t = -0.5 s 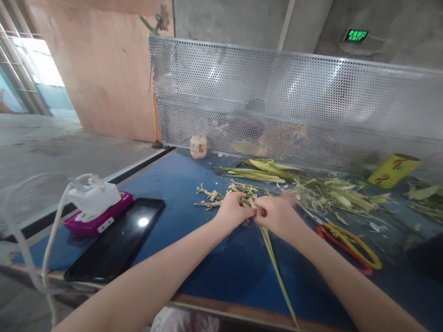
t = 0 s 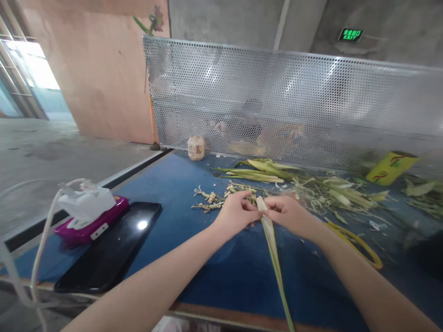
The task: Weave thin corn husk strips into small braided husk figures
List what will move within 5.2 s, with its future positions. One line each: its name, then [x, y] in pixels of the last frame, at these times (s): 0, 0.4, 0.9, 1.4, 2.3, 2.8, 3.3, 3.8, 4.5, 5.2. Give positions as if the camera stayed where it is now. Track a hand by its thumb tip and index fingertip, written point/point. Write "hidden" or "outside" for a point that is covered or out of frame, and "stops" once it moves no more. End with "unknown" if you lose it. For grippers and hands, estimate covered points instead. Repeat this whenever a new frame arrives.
narrow split corn husk: [275, 258] [285, 254] [280, 262] [274, 257] [276, 250] [272, 251] [272, 248] [267, 243] [266, 241] [275, 219]
left hand: [262, 215]/[253, 193] [262, 208]/[251, 186] [261, 214]/[251, 186] [259, 217]/[250, 190] [273, 215]/[251, 191] [273, 216]/[251, 189] [271, 211]/[242, 180] [271, 215]/[250, 194] [268, 208]/[252, 186] [273, 204]/[258, 170]
right hand: [267, 213]/[272, 218] [265, 209]/[266, 219] [262, 211]/[274, 218] [269, 208]/[281, 219] [269, 194]/[281, 207] [269, 193]/[280, 208] [268, 192]/[278, 205] [272, 187]/[282, 201] [272, 186]/[278, 200] [273, 188]/[282, 199]

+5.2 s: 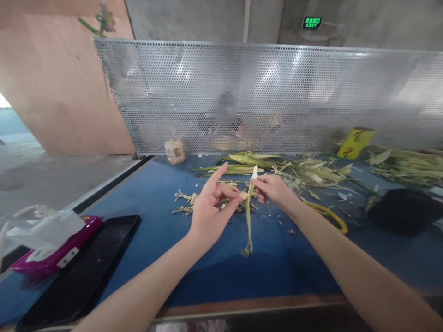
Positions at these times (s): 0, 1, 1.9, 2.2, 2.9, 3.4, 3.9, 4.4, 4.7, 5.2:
narrow split corn husk: [248, 210] [227, 168] [260, 226] [257, 236] [254, 241] [256, 246] [257, 249] [258, 244] [244, 206] [239, 204]
left hand: [241, 197]/[225, 166] [195, 156]/[187, 139] [235, 187]/[221, 173] [240, 193]/[224, 172] [243, 199]/[230, 180] [244, 202]/[229, 180] [242, 206]/[230, 183] [246, 203]/[230, 179] [239, 200]/[228, 180] [227, 192]/[215, 172]
right hand: [247, 180]/[256, 190] [283, 162]/[281, 163] [243, 189]/[249, 202] [240, 195]/[246, 208] [242, 199]/[253, 205] [241, 204]/[247, 211] [237, 207]/[242, 212] [250, 193]/[261, 202] [274, 167]/[278, 186] [412, 152]/[409, 164]

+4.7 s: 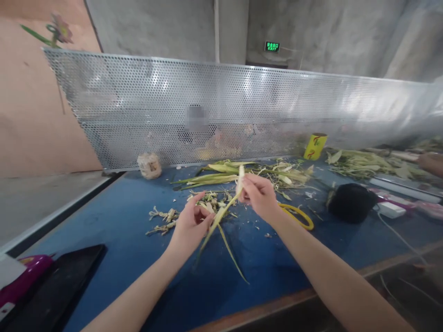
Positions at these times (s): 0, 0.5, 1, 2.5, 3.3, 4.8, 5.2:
narrow split corn husk: [220, 218] [217, 215] [206, 209] [233, 238] [229, 231] stops
left hand: [216, 212]/[205, 192] [204, 204]/[193, 185] [176, 188]/[166, 177] [201, 210]/[204, 199] [205, 210]/[208, 201] [196, 191]/[195, 185] [192, 177]/[195, 172]
right hand: [244, 177]/[249, 195] [349, 155]/[347, 165] [344, 148]/[343, 159] [215, 197]/[223, 207] [241, 179]/[243, 176] [269, 181]/[272, 176] [263, 180]/[267, 182]

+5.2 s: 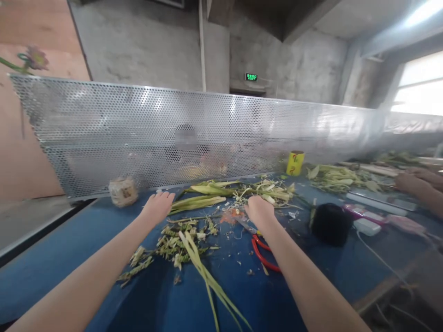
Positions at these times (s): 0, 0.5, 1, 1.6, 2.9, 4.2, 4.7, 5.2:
wide pale green corn husk: hidden hidden hidden [209, 190] [210, 189] [189, 278] [197, 281] [239, 277]
left hand: [170, 206]/[175, 198] [179, 198]/[183, 192] [170, 191]/[174, 178] [184, 199]/[184, 193] [207, 204]/[206, 198] [189, 247]/[185, 230] [191, 243]/[185, 226] [180, 237]/[186, 225]
right hand: [246, 205]/[251, 207] [246, 207]/[249, 209] [245, 207]/[248, 210] [246, 208]/[248, 210] [246, 210]/[248, 212] [193, 236]/[201, 237] [189, 245]/[199, 245] [196, 244]/[211, 244]

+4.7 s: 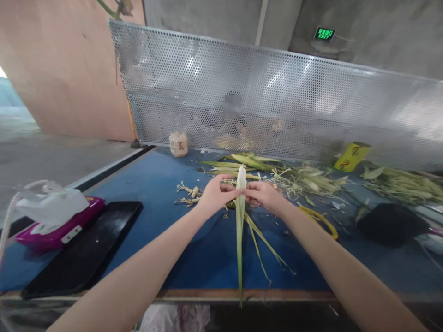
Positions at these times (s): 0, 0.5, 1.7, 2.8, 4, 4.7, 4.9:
wide pale green corn husk: [240, 219] [285, 224] [255, 230] [255, 226] [255, 220] [321, 150] [365, 128]
left hand: [243, 191]/[234, 179] [240, 182]/[241, 176] [243, 198]/[236, 185] [244, 199]/[240, 191] [246, 192]/[233, 178] [235, 198]/[229, 183] [240, 203]/[235, 188]
right hand: [240, 192]/[245, 196] [256, 189]/[262, 195] [244, 199]/[245, 204] [245, 200]/[257, 202] [246, 189]/[253, 196] [336, 141]/[343, 147] [381, 120]/[371, 120]

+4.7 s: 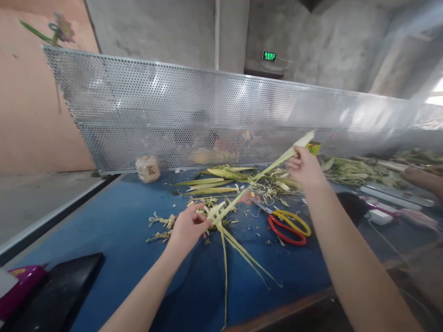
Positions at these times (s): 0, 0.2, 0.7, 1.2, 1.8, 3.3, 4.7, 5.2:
narrow split corn husk: [237, 245] [237, 245] [237, 245] [237, 245] [237, 245] [223, 261] [228, 262] [222, 268]
wide pale green corn husk: [280, 160] [309, 136] [207, 184] [205, 187] stops
thin corn husk strip: [224, 254] [224, 256] [225, 255] [220, 272] [223, 266] [237, 264] [249, 259] hidden
left hand: [214, 221]/[207, 205] [219, 225]/[214, 209] [221, 220]/[216, 212] [227, 223]/[215, 215] [203, 219]/[197, 210] [212, 213]/[204, 202] [221, 225]/[208, 201] [215, 217]/[208, 204]
right hand: [292, 149]/[297, 154] [319, 128]/[312, 129] [219, 171]/[219, 172] [215, 215]/[215, 214] [217, 214]/[224, 218] [215, 213]/[217, 211] [226, 219]/[223, 225] [228, 225]/[222, 229]

